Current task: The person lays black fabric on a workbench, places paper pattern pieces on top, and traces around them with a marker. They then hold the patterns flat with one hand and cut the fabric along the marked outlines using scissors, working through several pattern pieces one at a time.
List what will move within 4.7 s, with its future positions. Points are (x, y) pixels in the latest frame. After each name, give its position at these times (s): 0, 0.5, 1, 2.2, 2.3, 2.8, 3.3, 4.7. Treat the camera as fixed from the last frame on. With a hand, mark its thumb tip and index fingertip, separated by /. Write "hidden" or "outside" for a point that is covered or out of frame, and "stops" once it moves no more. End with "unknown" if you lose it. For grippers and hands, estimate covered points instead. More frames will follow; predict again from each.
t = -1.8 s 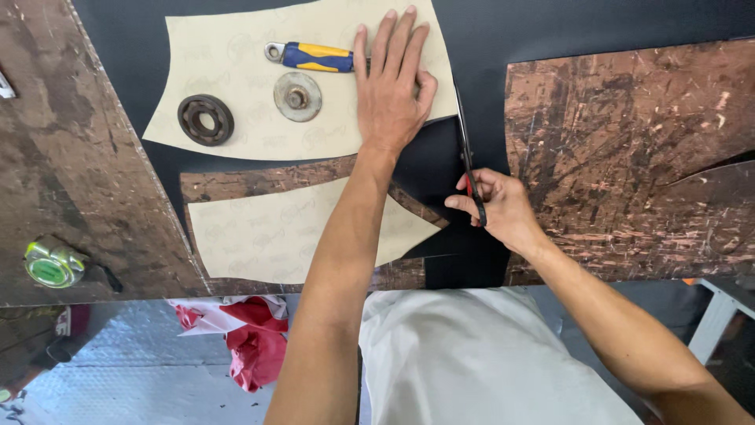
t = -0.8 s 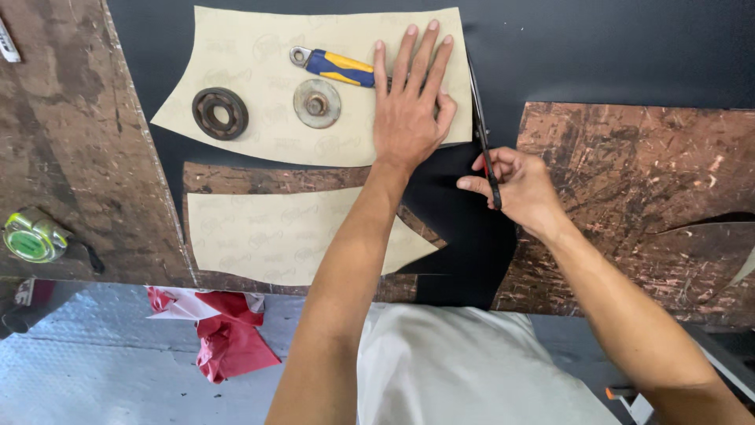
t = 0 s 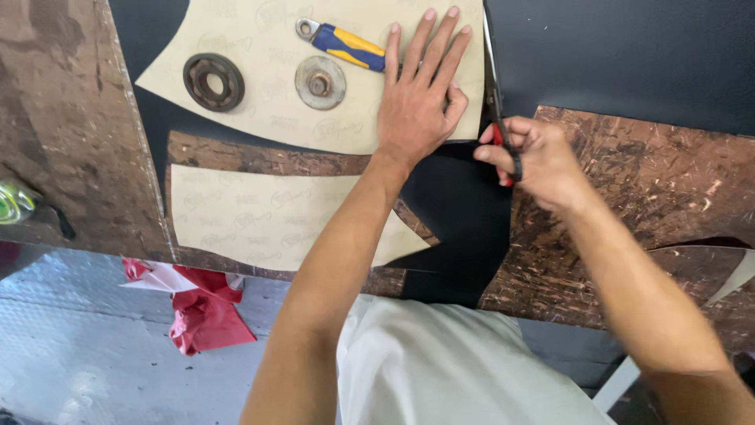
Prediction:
black scissors with red-trimmed handles: (495, 104) (566, 144) (570, 139) (570, 137) (570, 137) (554, 135) (545, 125) (527, 113)
left hand: (450, 85)/(465, 26) (435, 166)/(443, 134) (438, 164)/(445, 133) (441, 162)/(448, 132) (441, 162)/(448, 131) (439, 160)/(434, 128) (427, 165)/(423, 123) (433, 156)/(425, 147)
right hand: (479, 155)/(484, 145) (608, 194)/(598, 167) (618, 186)/(603, 159) (611, 184)/(611, 158) (611, 185)/(609, 158) (600, 179)/(596, 153) (594, 167)/(587, 140) (581, 147)/(574, 122)

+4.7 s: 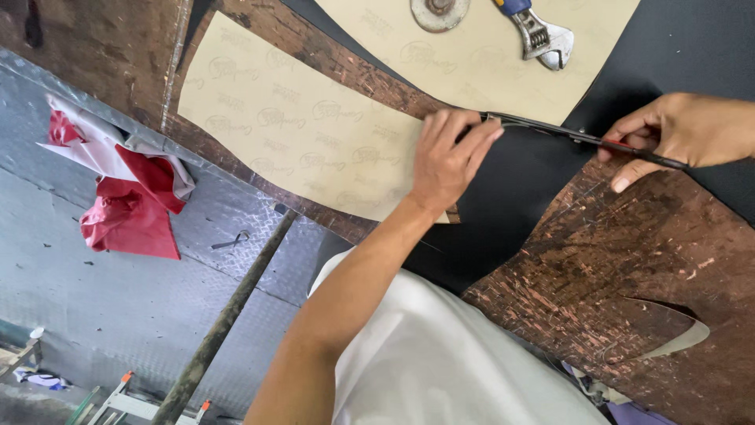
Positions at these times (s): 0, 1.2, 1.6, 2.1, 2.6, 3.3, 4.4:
black scissors with red-trimmed handles: (578, 137) (524, 139) (512, 137) (494, 136) (471, 124) (445, 111) (402, 94)
thin black fabric strip: hidden (472, 137) (463, 141) (455, 143) (439, 146) (423, 146) (391, 116)
left hand: (497, 136)/(496, 124) (484, 176)/(482, 165) (478, 188)/(477, 177) (471, 199)/(471, 188) (451, 213)/(451, 202) (428, 229)/(429, 221) (405, 255)/(410, 248)
right hand: (615, 188)/(613, 164) (547, 198)/(552, 166) (532, 197)/(539, 167) (506, 195)/(514, 168) (480, 185)/(488, 160) (446, 169)/(457, 145) (399, 153)/(413, 134)

